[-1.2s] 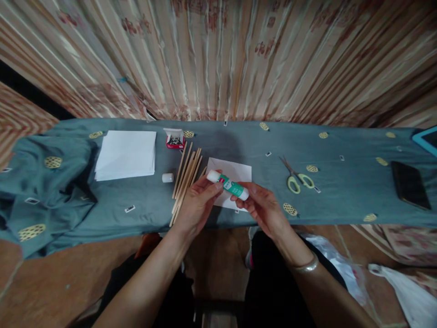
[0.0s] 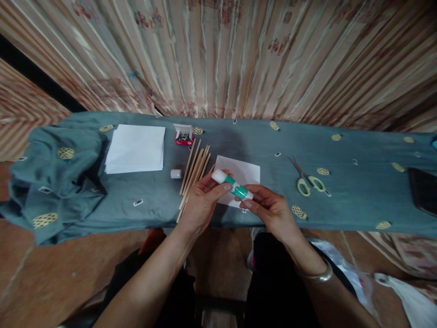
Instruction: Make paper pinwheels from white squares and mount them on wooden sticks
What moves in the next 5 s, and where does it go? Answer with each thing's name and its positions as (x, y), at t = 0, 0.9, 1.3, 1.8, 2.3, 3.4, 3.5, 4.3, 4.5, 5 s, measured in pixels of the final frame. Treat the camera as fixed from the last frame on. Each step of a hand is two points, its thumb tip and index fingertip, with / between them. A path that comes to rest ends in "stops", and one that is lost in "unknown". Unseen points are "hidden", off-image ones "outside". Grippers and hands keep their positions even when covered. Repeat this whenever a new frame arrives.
green and white glue stick: (232, 185) (232, 188) (240, 191) (262, 179) (255, 171) (251, 181) (250, 182) (247, 185) stops
left hand: (233, 185)/(229, 174) (234, 184)/(228, 175) (241, 189)/(235, 177) (231, 199)/(237, 190) (238, 202)/(242, 187) (237, 202)/(241, 185) (238, 202)/(241, 185) (237, 202)/(242, 190) unknown
right hand: (243, 202)/(241, 192) (245, 202)/(236, 203) (252, 194)/(243, 194) (263, 180)/(266, 177) (253, 169)/(255, 169) (244, 185)/(245, 175) (244, 187)/(244, 176) (243, 190)/(240, 179) stops

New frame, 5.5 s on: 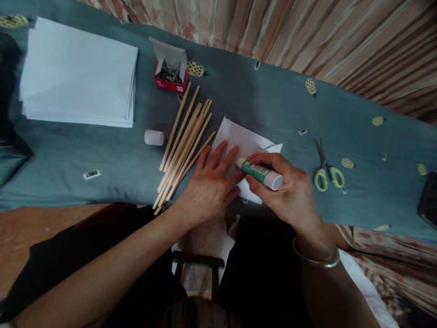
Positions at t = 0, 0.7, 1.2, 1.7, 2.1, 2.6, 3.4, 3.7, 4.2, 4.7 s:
green and white glue stick: (259, 172) (263, 172) (263, 171) (261, 169) (255, 167) (270, 170) (292, 155) (271, 164) (229, 187) (219, 192)
white glue cap: (154, 138) (154, 138) (154, 138) (154, 138) (154, 138) (154, 138) (154, 139) (154, 140) (165, 146) (182, 154)
left hand: (236, 189)/(245, 173) (236, 189)/(247, 171) (237, 189)/(248, 172) (237, 189)/(247, 174) (236, 189)/(241, 177) (236, 190)/(246, 175) (175, 155)/(176, 130) (155, 152)/(163, 129) (166, 153)/(165, 126) (181, 159)/(186, 142)
right hand: (250, 178)/(249, 164) (252, 175)/(252, 163) (253, 173)/(253, 160) (251, 171)/(251, 158) (246, 170)/(245, 159) (256, 170)/(261, 160) (305, 155)/(297, 154) (280, 165)/(274, 159) (234, 199)/(229, 171) (227, 200)/(218, 177)

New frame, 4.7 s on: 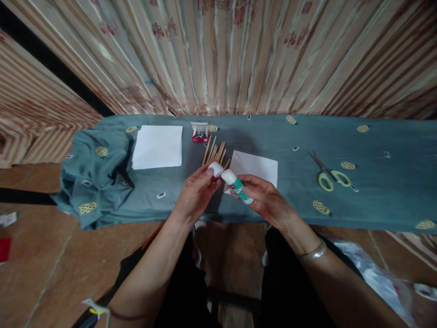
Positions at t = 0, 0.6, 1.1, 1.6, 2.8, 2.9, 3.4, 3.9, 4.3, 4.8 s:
green and white glue stick: (238, 187) (233, 186) (216, 184) hidden (188, 179) stops
white glue cap: (216, 169) (219, 173) (205, 168) hidden (185, 167) stops
left hand: (217, 170)/(217, 164) (222, 177)/(218, 166) (212, 179)/(206, 163) unknown
right hand: (242, 189)/(236, 180) (237, 189)/(233, 180) (239, 188)/(236, 177) (269, 210)/(266, 181) (267, 208)/(265, 188) (267, 207)/(265, 187) (265, 196)/(262, 188) (259, 187)/(258, 187) stops

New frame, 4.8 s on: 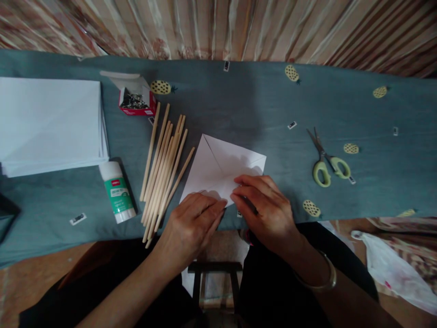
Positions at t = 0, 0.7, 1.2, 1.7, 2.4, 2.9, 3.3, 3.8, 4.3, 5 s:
white paper square with diagonal cuts: (223, 175) (224, 175) (224, 175) (223, 174) (223, 175) (223, 178) (229, 179) (252, 193) (242, 191) (236, 191)
left hand: (223, 213)/(229, 203) (223, 212)/(229, 203) (221, 212)/(226, 203) (221, 212)/(225, 202) (221, 211)/(226, 201) (222, 211)/(226, 201) (219, 213)/(223, 198) (233, 223)/(243, 206) (236, 229)/(243, 219) (218, 229)/(225, 218)
right hand: (236, 195)/(231, 197) (236, 194)/(227, 192) (234, 193)/(226, 189) (233, 192)/(225, 185) (232, 189)/(226, 184) (254, 181)/(237, 166) (257, 165)/(256, 149) (290, 190)/(287, 184) (295, 207)/(289, 197) (257, 225)/(244, 217)

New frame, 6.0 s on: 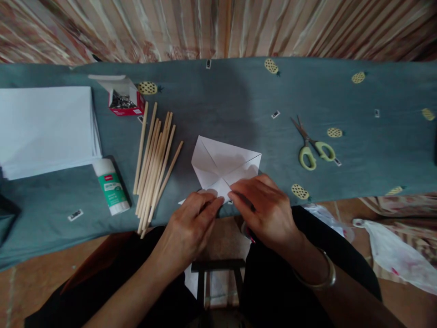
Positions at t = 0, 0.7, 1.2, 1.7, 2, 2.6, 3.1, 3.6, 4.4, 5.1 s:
white paper square with diagonal cuts: (224, 173) (224, 173) (224, 172) (224, 172) (223, 171) (223, 171) (225, 174) (227, 181) (221, 176) (245, 178)
left hand: (215, 214)/(224, 199) (214, 212)/(225, 198) (214, 211)/(225, 197) (215, 210)/(225, 197) (215, 209)/(226, 197) (215, 210)/(223, 197) (214, 211)/(222, 194) (187, 192)/(201, 177) (233, 218)/(239, 209) (257, 218)/(254, 216)
right hand: (233, 194)/(230, 193) (234, 195)/(227, 192) (233, 194)/(227, 192) (235, 192)/(222, 182) (232, 192)/(222, 182) (235, 193)/(221, 183) (250, 156)/(245, 139) (257, 177)/(254, 177) (239, 166)/(244, 144) (270, 157)/(266, 138)

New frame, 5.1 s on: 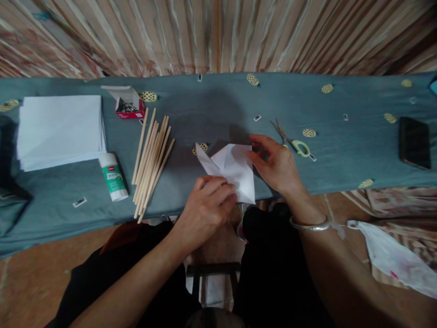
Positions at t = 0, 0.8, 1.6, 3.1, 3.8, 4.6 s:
white paper square with diagonal cuts: (229, 170) (223, 166) (218, 161) stops
left hand: (237, 202)/(236, 201) (219, 196)/(222, 191) (216, 197)/(225, 186) (217, 194)/(224, 184) (217, 192)/(223, 184) (218, 190)/(222, 186)
right hand: (251, 153)/(247, 137) (246, 182)/(233, 176) (228, 178)/(224, 169) (229, 179)/(223, 177) (228, 177)/(219, 169) (224, 176)/(217, 171)

